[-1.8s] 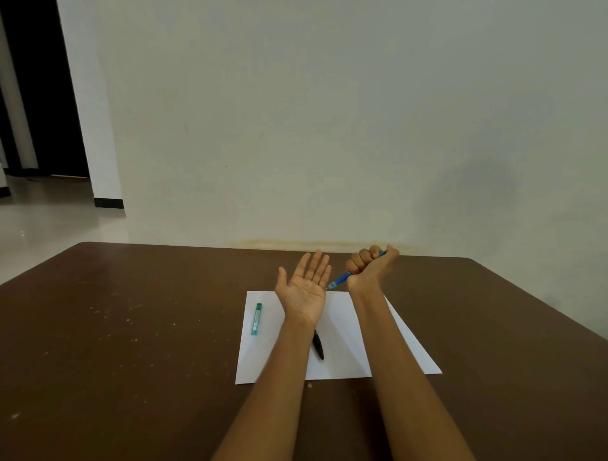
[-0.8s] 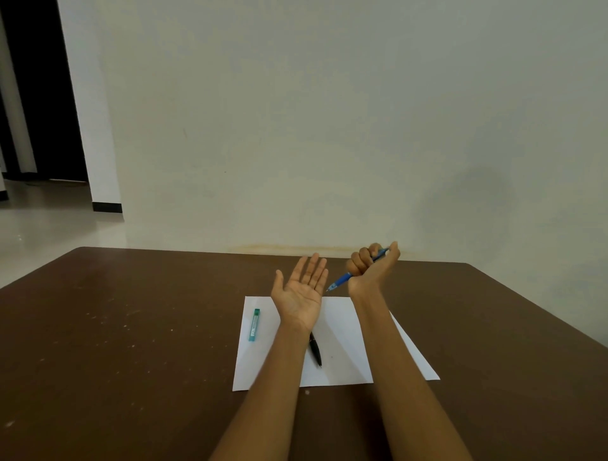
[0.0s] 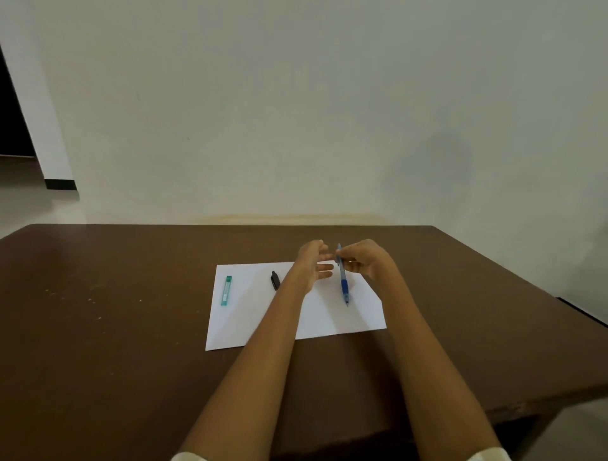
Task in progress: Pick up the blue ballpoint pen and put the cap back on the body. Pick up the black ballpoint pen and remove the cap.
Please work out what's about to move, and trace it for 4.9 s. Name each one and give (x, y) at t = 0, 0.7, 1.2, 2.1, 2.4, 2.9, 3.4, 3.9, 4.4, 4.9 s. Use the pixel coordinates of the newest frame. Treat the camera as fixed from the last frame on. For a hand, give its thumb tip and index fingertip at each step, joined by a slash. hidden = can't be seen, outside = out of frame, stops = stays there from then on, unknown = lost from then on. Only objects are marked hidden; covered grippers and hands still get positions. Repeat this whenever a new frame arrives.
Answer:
blue mechanical pencil: (343, 277) (345, 292) (342, 288) stops
black mechanical pencil: (276, 282) (276, 282) (284, 319) (277, 286) (281, 287) (278, 292) stops
small black pencil cap: hidden hidden hidden hidden hidden hidden hidden (292, 255) (307, 275) (308, 277)
left hand: (322, 244)/(330, 250) (322, 258)/(314, 256) (259, 270)/(259, 270) (277, 257)/(279, 254) (285, 258)/(285, 254) (286, 263)/(288, 259) (286, 265)/(289, 263) stops
right hand: (337, 254)/(337, 259) (332, 266)/(345, 271) (268, 284)/(275, 278) (277, 244)/(274, 251) (281, 246)/(283, 247) (291, 249)/(289, 255) (290, 253)/(289, 259) (286, 248)/(292, 256) (307, 271)/(309, 271) (298, 252)/(297, 255)

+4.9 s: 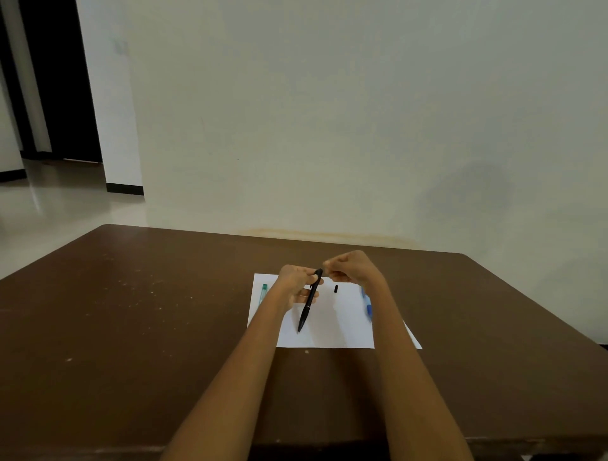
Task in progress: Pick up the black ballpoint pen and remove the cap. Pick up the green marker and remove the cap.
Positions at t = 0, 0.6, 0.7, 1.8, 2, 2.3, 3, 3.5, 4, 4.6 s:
translucent green lead case: (263, 295) hidden hidden hidden hidden hidden hidden (269, 273) (262, 263) (242, 283)
small green case cap: (265, 287) (265, 287) hidden hidden hidden hidden hidden (274, 273) (270, 278) (264, 284)
left hand: (315, 278)/(318, 277) (311, 273)/(314, 272) (308, 277)/(311, 275) (297, 273)/(300, 272) (297, 272)/(300, 273) (291, 271)/(295, 275) (276, 277)/(262, 276) (273, 274)/(269, 272) (269, 265)/(264, 260) (254, 263)/(250, 259)
right hand: (328, 265)/(327, 268) (319, 263)/(314, 270) (319, 263)/(314, 270) (293, 276)/(294, 275) (299, 281)/(299, 281) (299, 284)/(301, 288) (296, 272)/(306, 275) (290, 265)/(290, 269) (269, 258)/(268, 266) (264, 278)/(270, 278)

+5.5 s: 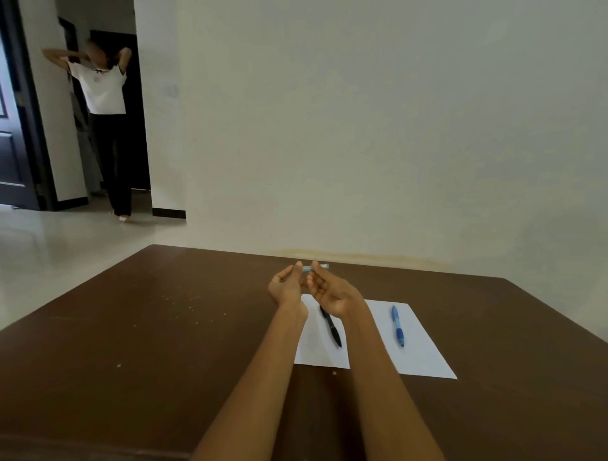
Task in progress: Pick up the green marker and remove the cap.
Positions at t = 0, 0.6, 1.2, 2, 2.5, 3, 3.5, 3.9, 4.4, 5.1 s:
translucent green lead case: (315, 268) (311, 281) (319, 279) (331, 274) (302, 271) (282, 273) (278, 278) (292, 276) (296, 277) (292, 304)
small green case cap: hidden hidden hidden hidden (294, 304) (294, 304) (295, 293) (296, 285) (297, 274) (294, 295)
left hand: (302, 265)/(297, 268) (283, 278)/(305, 271) (299, 287)/(304, 277) (302, 317)/(303, 290) (304, 276)/(308, 261) (280, 265)/(279, 266) (279, 269)/(277, 271) (292, 278)/(291, 275) (294, 279)/(296, 280) (280, 296)/(286, 292)
right hand: (310, 263)/(308, 271) (308, 275)/(308, 286) (317, 275)/(311, 285) (333, 271)/(327, 279) (305, 266)/(308, 278) (292, 276)/(297, 291) (292, 301)/(301, 299) (302, 265)/(302, 263) (298, 269)/(296, 267) (294, 286)/(296, 289)

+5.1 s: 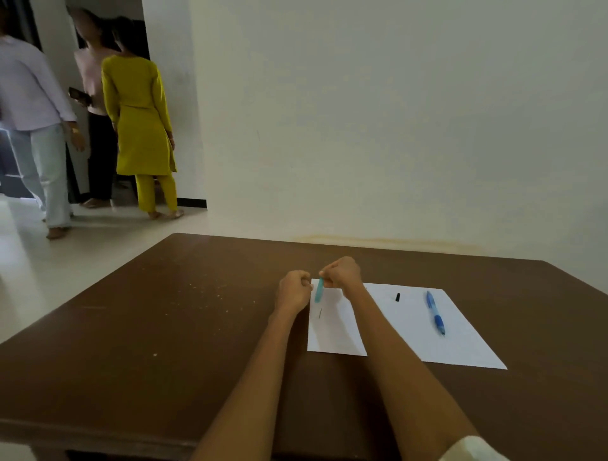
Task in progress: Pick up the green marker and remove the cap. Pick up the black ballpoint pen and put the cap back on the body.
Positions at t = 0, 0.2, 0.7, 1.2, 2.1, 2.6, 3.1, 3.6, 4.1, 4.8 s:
black mechanical pencil: (365, 314) (365, 314) (365, 314) (365, 314) (365, 314) (365, 314) (365, 314) (365, 314) (365, 314) (363, 295)
left hand: (307, 283)/(313, 279) (310, 291)/(310, 282) (316, 315)/(319, 305) (320, 315)/(323, 308) (320, 317)/(321, 309) (319, 316)/(324, 308) (320, 316)/(320, 307) (321, 317)/(317, 303) (340, 274)/(332, 282) (368, 275)/(360, 280)
right hand: (321, 273)/(323, 275) (316, 277)/(319, 280) (326, 278)/(325, 275) (329, 295)/(330, 292) (322, 300)/(326, 294) (333, 286)/(332, 287) (329, 296)/(330, 291) (314, 307)/(324, 305) (370, 278)/(371, 284) (395, 251)/(391, 253)

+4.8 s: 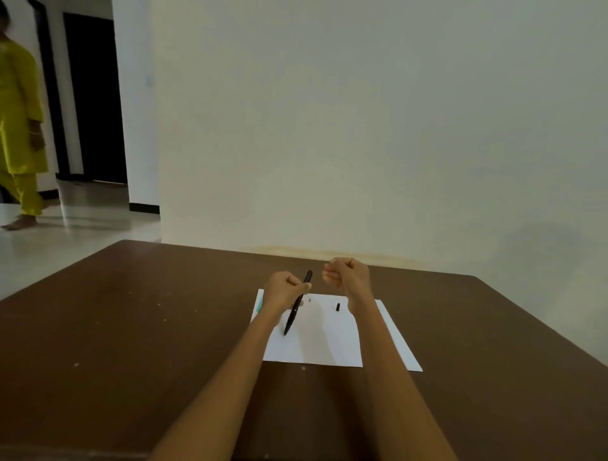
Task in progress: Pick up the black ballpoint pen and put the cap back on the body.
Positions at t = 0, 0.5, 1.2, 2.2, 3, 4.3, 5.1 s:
black mechanical pencil: (298, 302) (304, 265) (304, 268) (286, 288) (291, 261) (308, 266) (312, 269)
small black pencil cap: (338, 307) (338, 307) (338, 307) (338, 307) (338, 307) (337, 304) (328, 254)
tiny pencil eraser: (310, 300) (310, 300) (310, 300) hidden (297, 249) (314, 254) (321, 258)
left hand: (309, 284)/(301, 289) (311, 271)/(310, 262) (311, 272)/(308, 269) (300, 271)/(296, 264) (300, 264)/(296, 261) (318, 268)/(312, 264) (320, 271)/(316, 265)
right hand: (334, 262)/(331, 264) (323, 244)/(319, 245) (312, 255)/(308, 262) (314, 290)/(315, 293) (297, 240)/(297, 251) (338, 297)/(339, 299) (331, 250)/(332, 242)

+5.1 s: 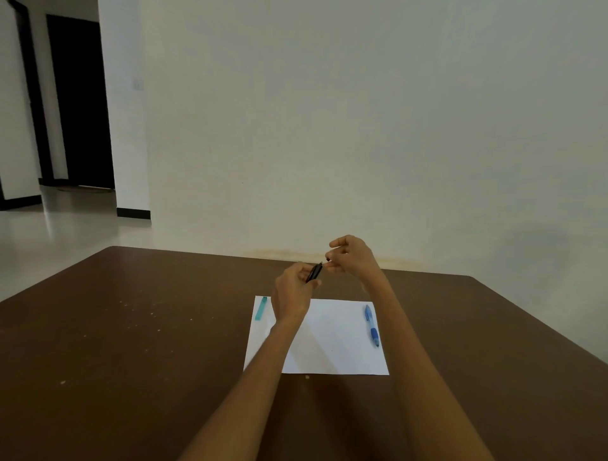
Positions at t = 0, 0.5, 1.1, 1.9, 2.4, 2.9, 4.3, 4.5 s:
black mechanical pencil: (313, 275) (313, 275) (306, 295) (325, 273) (316, 285) (308, 289) (313, 285) (312, 274)
small black pencil cap: (328, 259) (323, 264) (313, 259) (350, 248) (339, 265) (331, 266) (334, 259) (334, 244)
left hand: (320, 277)/(316, 271) (319, 277)/(316, 271) (313, 275)/(310, 274) (257, 279)/(287, 271) (248, 283)/(279, 272) (244, 285)/(277, 273) (249, 285)/(280, 275) (250, 283)/(282, 275)
right hand: (331, 254)/(331, 247) (324, 257)/(325, 253) (305, 265)/(309, 277) (350, 242)/(343, 261) (338, 259)/(334, 273) (326, 264)/(328, 277) (332, 254)/(330, 271) (334, 236)/(329, 259)

